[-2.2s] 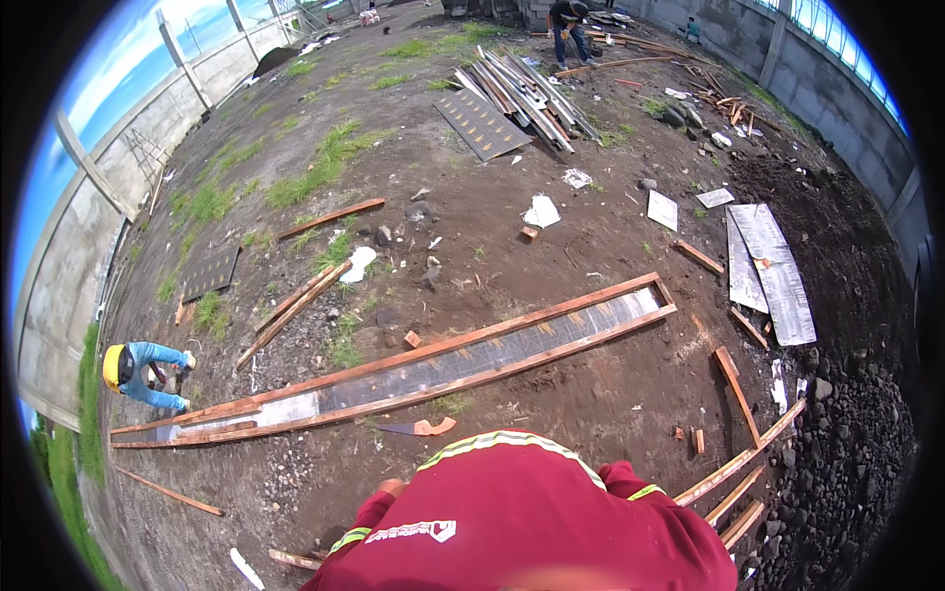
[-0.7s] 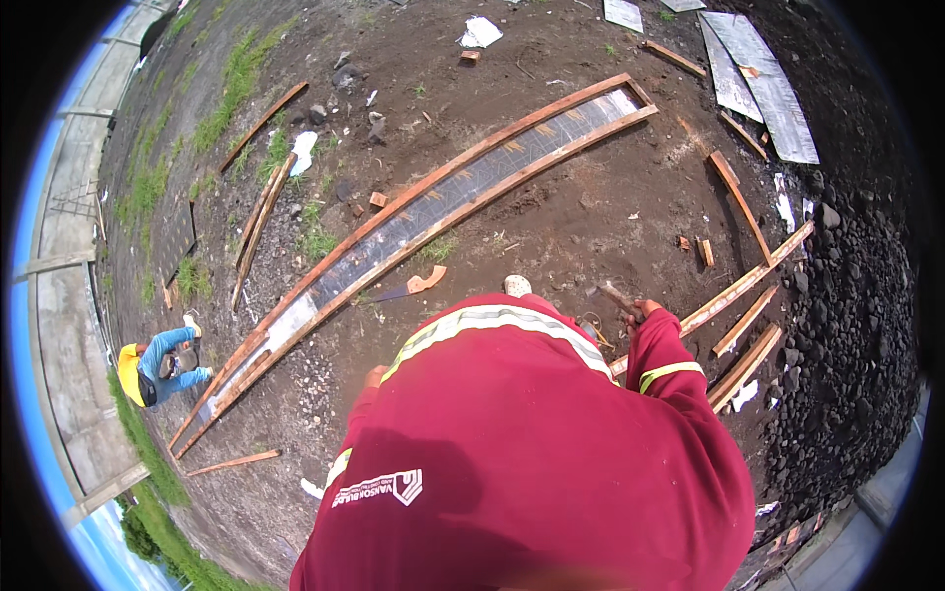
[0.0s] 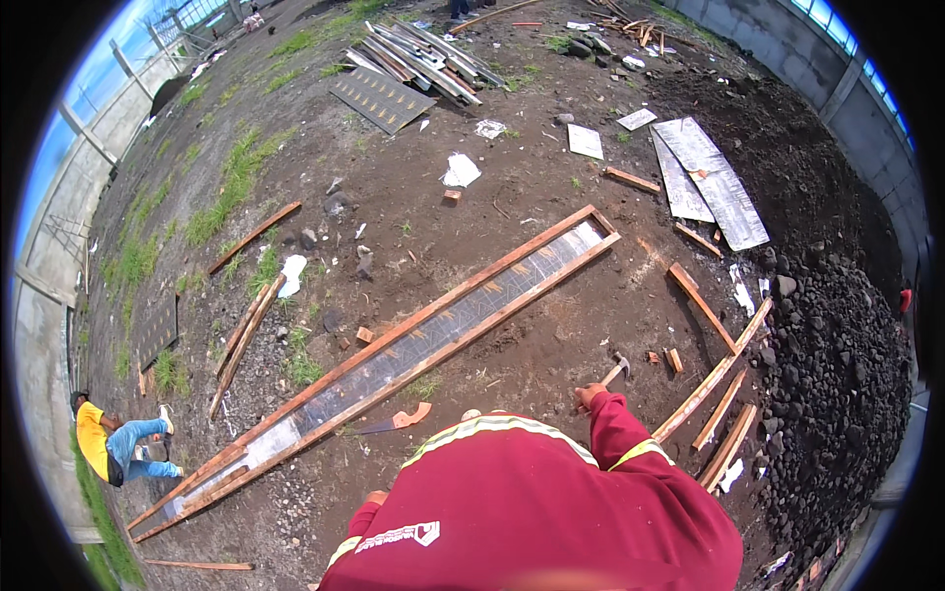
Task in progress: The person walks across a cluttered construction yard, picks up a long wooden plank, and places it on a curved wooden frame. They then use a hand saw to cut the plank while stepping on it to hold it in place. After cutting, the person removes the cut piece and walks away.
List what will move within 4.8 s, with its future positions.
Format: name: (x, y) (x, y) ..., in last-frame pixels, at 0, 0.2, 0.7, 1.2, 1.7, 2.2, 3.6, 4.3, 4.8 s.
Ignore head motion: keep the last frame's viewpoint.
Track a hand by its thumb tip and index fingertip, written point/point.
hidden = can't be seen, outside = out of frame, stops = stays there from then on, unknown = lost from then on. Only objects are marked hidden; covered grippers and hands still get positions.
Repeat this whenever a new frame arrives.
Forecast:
left hand: (393, 488)/(394, 494) (396, 457)/(397, 463) (416, 376)/(407, 381) (443, 258)/(437, 266) (442, 168)/(436, 176) (469, 100)/(467, 105) (489, 53)/(484, 57) (476, 31)/(473, 34) (469, 28)/(468, 30)
right hand: (574, 390)/(577, 399) (596, 395)/(598, 403) (599, 403)/(599, 416) (618, 260)/(618, 266) (599, 234)/(603, 243) (596, 170)/(598, 179) (583, 63)/(584, 66) (552, 37)/(556, 42) (538, 26)/(541, 29)

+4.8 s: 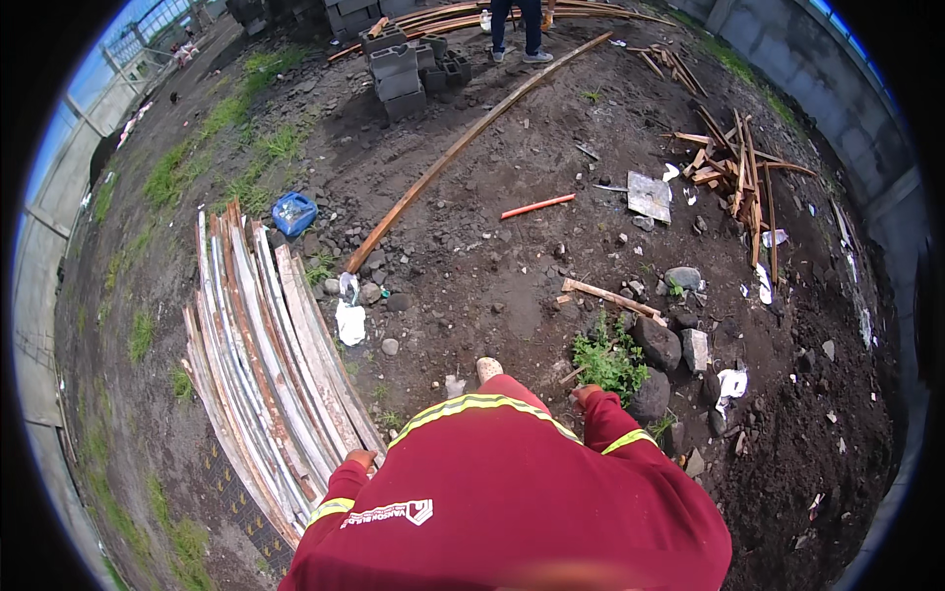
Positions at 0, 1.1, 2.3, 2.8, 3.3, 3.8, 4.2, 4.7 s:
long wooden plank: (470, 133) (470, 133) (470, 133) (470, 133) (509, 108) (505, 115) (465, 119) (429, 142)
left hand: (373, 451)/(372, 456) (329, 261)/(316, 257) (377, 217)/(367, 223) (387, 195)/(384, 203) (421, 217)/(415, 230) (508, 150)/(503, 168) (437, 109)/(442, 124) (405, 123)/(403, 128)
right hand: (571, 392)/(577, 397) (496, 247)/(504, 254) (494, 150)/(502, 139) (483, 95)/(477, 89) (497, 91)/(484, 89) (511, 81)/(503, 85) (493, 75)/(484, 81) (478, 99)/(465, 105)

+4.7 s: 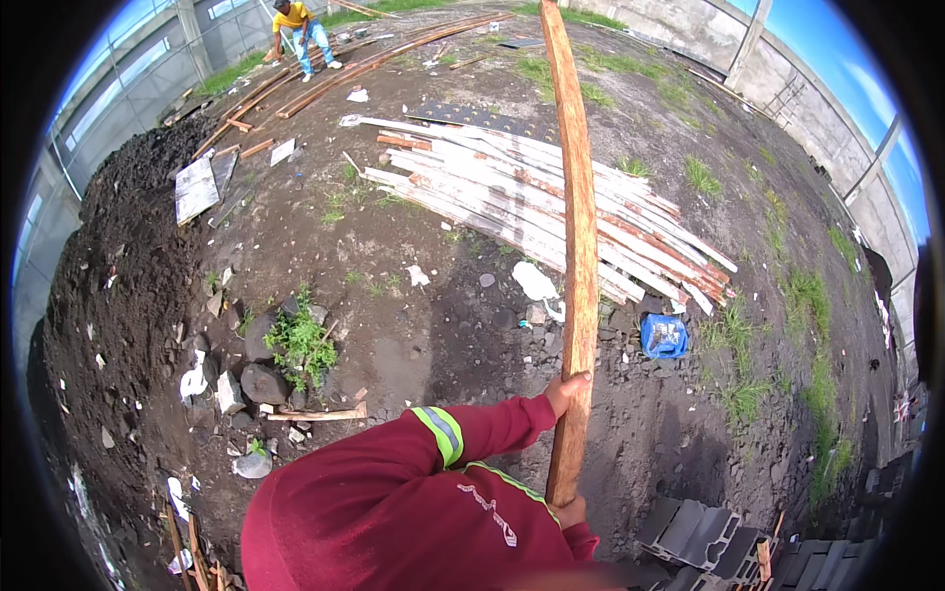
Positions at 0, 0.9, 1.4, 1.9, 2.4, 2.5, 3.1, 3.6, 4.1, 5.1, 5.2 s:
long wooden plank: (570, 436) (531, 365) (535, 267) (499, 231) (441, 194) (437, 187) (388, 176) (371, 156) (357, 132) (315, 112) (315, 111)
left hand: (582, 373)/(586, 379) (474, 223)/(467, 230) (268, 327)/(268, 328) (269, 238)/(269, 249) (248, 221)/(245, 231) (246, 212)/(244, 221) (245, 164)/(242, 171) (234, 162)/(231, 169) (226, 162)/(225, 168) (264, 56)/(263, 59) (267, 54)/(265, 57)
right hand: (542, 502)/(555, 490) (467, 433)/(487, 424) (466, 297)/(481, 295) (428, 254)/(441, 251) (375, 184)/(387, 182) (365, 173)/(376, 171) (317, 158)/(331, 156) (304, 137)/(318, 135) (295, 117)/(306, 114) (279, 86)/(287, 86) (279, 86)/(286, 86)

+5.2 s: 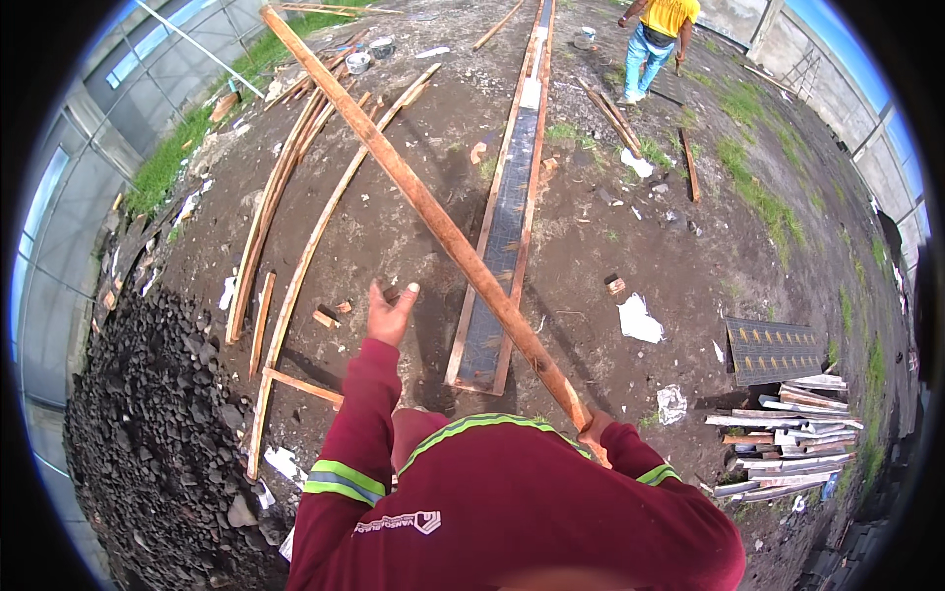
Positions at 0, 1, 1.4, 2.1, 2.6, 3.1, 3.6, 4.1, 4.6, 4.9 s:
long wooden plank: (524, 337) (364, 195) (354, 138) (375, 72) (417, 43) (443, 45) (469, 34) (506, 29) (524, 48) (528, 59)
left hand: (410, 286)/(378, 277) (339, 133)/(314, 139) (343, 91)/(322, 98) (369, 34)/(353, 37) (415, 13)/(402, 15) outside/(433, 1) outside (513, 12)/(507, 13) (529, 42)/(521, 46) (533, 58)/(525, 61)
right hand: (579, 440)/(582, 419) (420, 314)/(428, 295) (384, 221)/(396, 214) (381, 120)/(394, 121) (418, 83)/(427, 84) (437, 42)/(442, 44) (465, 34)/(467, 36) (496, 54)/(499, 59) (515, 74)/(530, 81) (476, 72)/(479, 83)

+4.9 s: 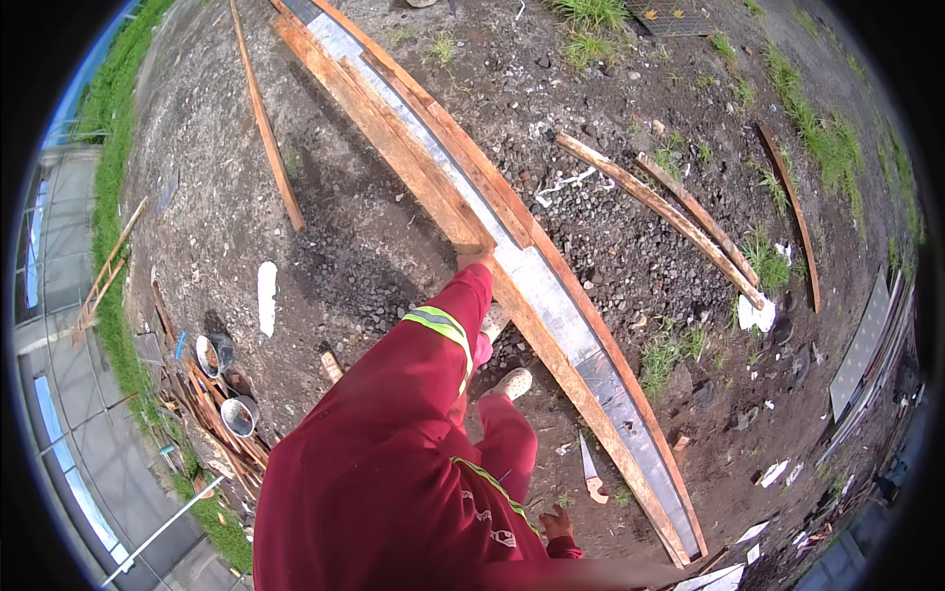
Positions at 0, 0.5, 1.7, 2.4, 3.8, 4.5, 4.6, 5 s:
long wooden plank: (495, 273) (514, 270) (504, 231) stops
left hand: (491, 244)/(475, 257) (509, 240)/(495, 254) (446, 356)/(432, 357) (371, 386)/(364, 390) (269, 282)/(274, 289) (310, 144)/(307, 152) (300, 154)/(295, 161) (277, 144)/(273, 150)
right hand: (541, 515)/(554, 505) (526, 506)/(532, 501) (579, 468)/(585, 458) (609, 429)/(613, 417) (487, 247)/(501, 238) (402, 384)/(411, 385) (396, 356)/(409, 356) (434, 317)/(449, 319)

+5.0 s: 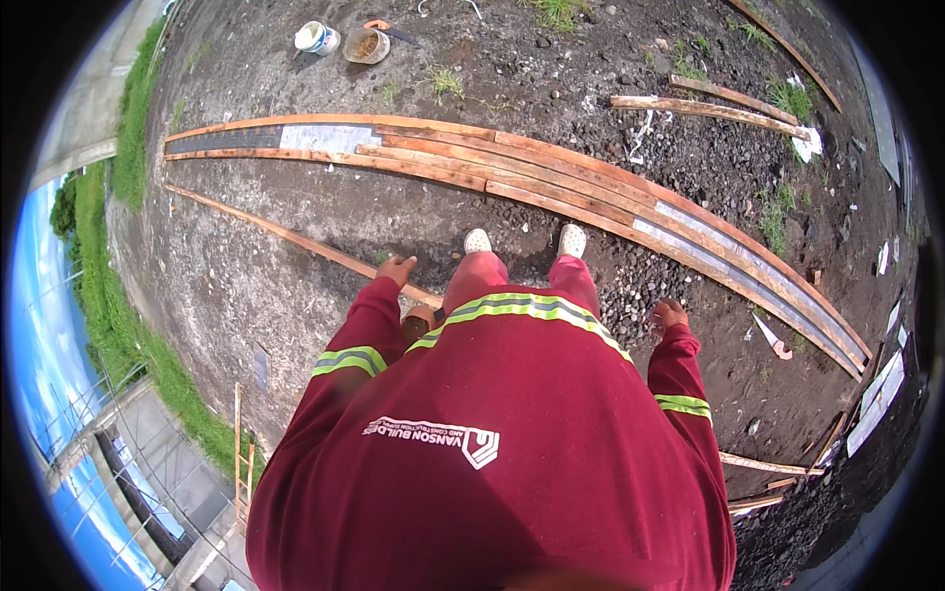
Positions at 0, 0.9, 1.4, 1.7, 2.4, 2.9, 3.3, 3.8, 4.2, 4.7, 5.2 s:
long wooden plank: (620, 202) (620, 202) (620, 202) (620, 202) (520, 174) (507, 176) (514, 182) (530, 178) stops
left hand: (413, 259)/(403, 266) (329, 196)/(325, 202) (374, 155)/(366, 159) (399, 147)/(391, 148) (399, 147)/(395, 154) (389, 153)/(391, 155) (388, 163)/(386, 174) (371, 162)/(368, 172) (330, 135)/(325, 131) (368, 49)/(374, 38) (392, 40)/(397, 36)
right hand: (656, 305)/(660, 299) (496, 284)/(509, 280) (437, 243)/(447, 243) (426, 288)/(435, 291) (414, 292)/(420, 295) (410, 296)/(416, 300) (406, 293)/(412, 295) (391, 286)/(398, 290) (401, 259)/(408, 261) (377, 207)/(383, 214) (338, 193)/(347, 204)

